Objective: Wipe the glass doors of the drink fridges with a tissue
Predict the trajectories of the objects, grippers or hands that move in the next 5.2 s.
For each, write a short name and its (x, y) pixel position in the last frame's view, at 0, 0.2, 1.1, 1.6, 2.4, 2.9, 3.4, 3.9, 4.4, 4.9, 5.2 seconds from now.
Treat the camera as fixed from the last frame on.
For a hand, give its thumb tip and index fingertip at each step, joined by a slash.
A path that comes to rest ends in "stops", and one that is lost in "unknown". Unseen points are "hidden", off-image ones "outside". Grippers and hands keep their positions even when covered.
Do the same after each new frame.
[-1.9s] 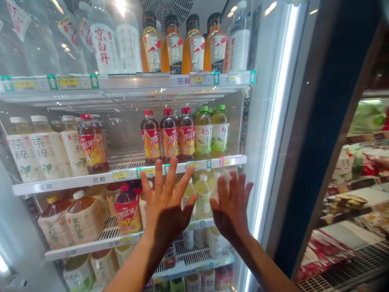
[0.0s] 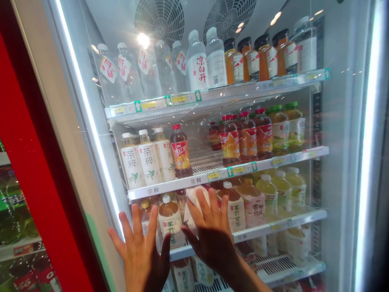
white tissue: (196, 207) (206, 193) (285, 145) (333, 115) (198, 78) (164, 116) (201, 94) (331, 16) (315, 60) (236, 107) (187, 127)
left hand: (160, 228)/(155, 208) (173, 223)/(169, 202) (293, 189)/(301, 161) (274, 174)/(286, 143) (164, 153)/(165, 119) (143, 156)/(137, 120) (174, 133)/(181, 88) (260, 105)/(299, 46) (279, 111)/(304, 65) (212, 131)/(227, 89) (168, 145)/(169, 105)
right hand: (183, 217)/(185, 192) (194, 211)/(198, 184) unknown

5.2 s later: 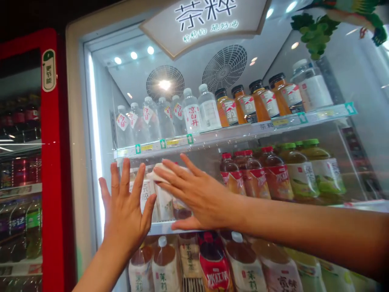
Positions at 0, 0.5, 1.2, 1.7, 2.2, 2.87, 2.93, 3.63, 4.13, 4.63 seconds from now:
white tissue: (165, 178) (185, 157) (274, 161) (363, 179) (370, 263) (239, 242) (236, 274) (234, 243) outside outside
left hand: (151, 192)/(145, 164) (153, 216)/(146, 189) (229, 229)/(227, 195) (281, 240)/(286, 206) (268, 282)/(267, 249) (186, 284)/(183, 256) (180, 281)/(176, 254) outside/(173, 261) outside/(262, 264) (320, 290)/(330, 257)
right hand: (167, 205)/(155, 161) (170, 204)/(175, 162) (253, 202)/(266, 160) (332, 214)/(361, 169) (324, 261)/(352, 223) (219, 271)/(232, 238) (214, 281)/(224, 248) (213, 281)/(231, 248) outside/(316, 275) outside

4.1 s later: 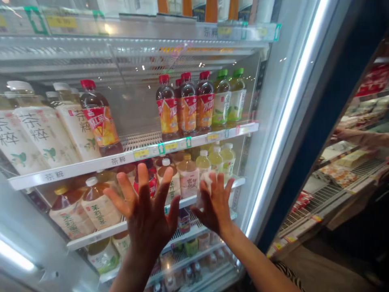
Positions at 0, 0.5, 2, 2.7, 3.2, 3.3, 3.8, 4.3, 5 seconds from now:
white tissue: (206, 187) (256, 162) (78, 207) (106, 205) (186, 139) (192, 157) (244, 129) (261, 86) (146, 136)
left hand: (172, 191)/(170, 166) (207, 174)/(219, 148) (56, 218)/(2, 202) (81, 211)/(35, 194) (153, 183)/(143, 159) (166, 179)/(162, 154) (200, 166)/(208, 139) (198, 164)/(200, 137) (102, 188)/(76, 166)
right hand: (192, 186)/(207, 165) (238, 166)/(258, 140) (83, 233)/(63, 198) (118, 227)/(98, 198) (182, 187)/(170, 156) (195, 187)/(183, 158) (226, 164)/(244, 123) (222, 141)/(257, 89) (121, 183)/(138, 141)

